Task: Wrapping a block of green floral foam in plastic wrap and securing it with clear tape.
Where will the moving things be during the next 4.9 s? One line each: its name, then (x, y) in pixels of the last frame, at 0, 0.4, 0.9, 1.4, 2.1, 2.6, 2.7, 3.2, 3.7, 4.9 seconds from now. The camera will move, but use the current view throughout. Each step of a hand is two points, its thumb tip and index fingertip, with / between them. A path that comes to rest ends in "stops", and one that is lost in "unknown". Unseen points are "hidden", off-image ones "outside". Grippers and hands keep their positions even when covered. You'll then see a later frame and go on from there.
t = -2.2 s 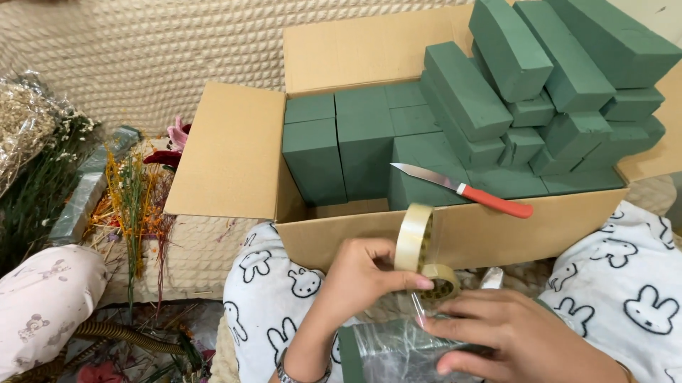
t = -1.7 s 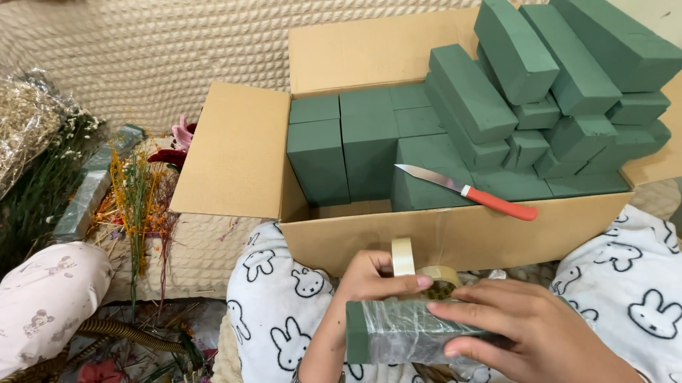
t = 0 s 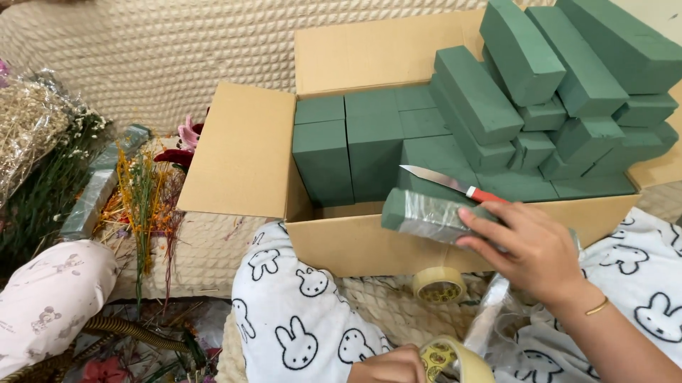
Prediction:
plastic-wrapped green foam block: (469, 223) (460, 273) (466, 312) (440, 247) (388, 260) (393, 272) (393, 271) (391, 269) (398, 270) (399, 266)
roll of clear tape: (454, 364) (418, 199) (418, 229) (394, 274) (355, 213) (355, 213) (355, 213) (334, 193) (367, 178) (364, 199)
left hand: outside (393, 247)/(428, 213) (403, 237)/(414, 215) (354, 238)/(379, 236) (358, 266)/(351, 249) (364, 267)/(349, 257) (366, 268)/(350, 257) (367, 270)/(351, 262) (371, 273)/(359, 266) (370, 266)/(363, 265)
right hand: (465, 238)/(466, 211) (448, 291)/(441, 266) (464, 340)/(448, 311) (453, 239)/(438, 220) (385, 256)/(371, 232) (381, 234)/(378, 233) (369, 204)/(369, 204) (335, 182)/(331, 175) (371, 173)/(373, 150) (365, 233)/(367, 211)

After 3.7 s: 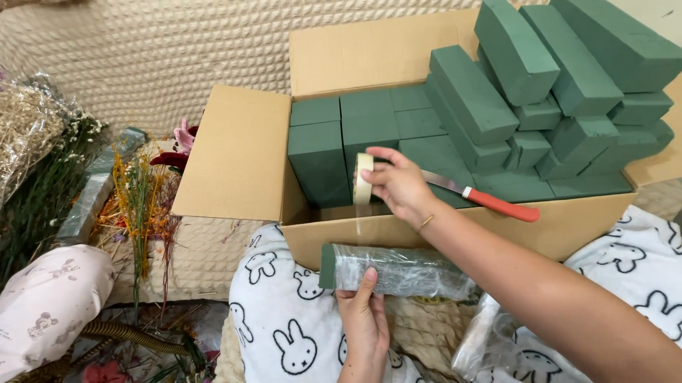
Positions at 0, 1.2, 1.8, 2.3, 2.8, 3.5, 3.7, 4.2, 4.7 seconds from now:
roll of clear tape: (363, 179) (361, 200) stops
red-handled knife: (467, 193) (467, 193) (479, 189) (437, 246) (438, 249) (431, 249) (439, 249) (453, 246) (441, 244)
right hand: (368, 174)/(369, 151) (362, 234)/(364, 213) (497, 208)/(491, 187) (476, 270)/(445, 239) (477, 272)/(444, 244) (459, 263)/(439, 246) (475, 266)/(445, 245) (484, 265)/(462, 240) (476, 266)/(452, 238)

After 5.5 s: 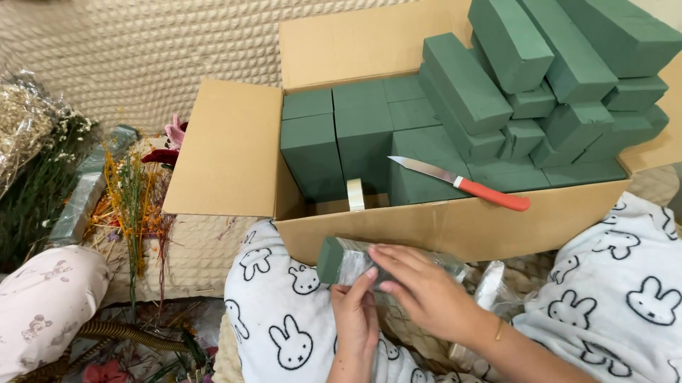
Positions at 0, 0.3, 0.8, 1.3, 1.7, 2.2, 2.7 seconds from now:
plastic-wrapped green foam block: (390, 269) (393, 273) (385, 284) (396, 282) (431, 219) (613, 113) (78, 146)
left hand: (368, 275)/(358, 264) (366, 278)/(356, 272) (356, 279)/(344, 267) (377, 275)/(366, 253) (337, 269)/(353, 243) (371, 267)/(390, 259) (383, 277)/(397, 274)
right hand: (389, 285)/(373, 249) (403, 257)/(391, 232) (456, 257)/(440, 272) (414, 322)/(409, 263) (438, 299)/(464, 245) (580, 144)/(669, 125) (341, 262)/(322, 223)

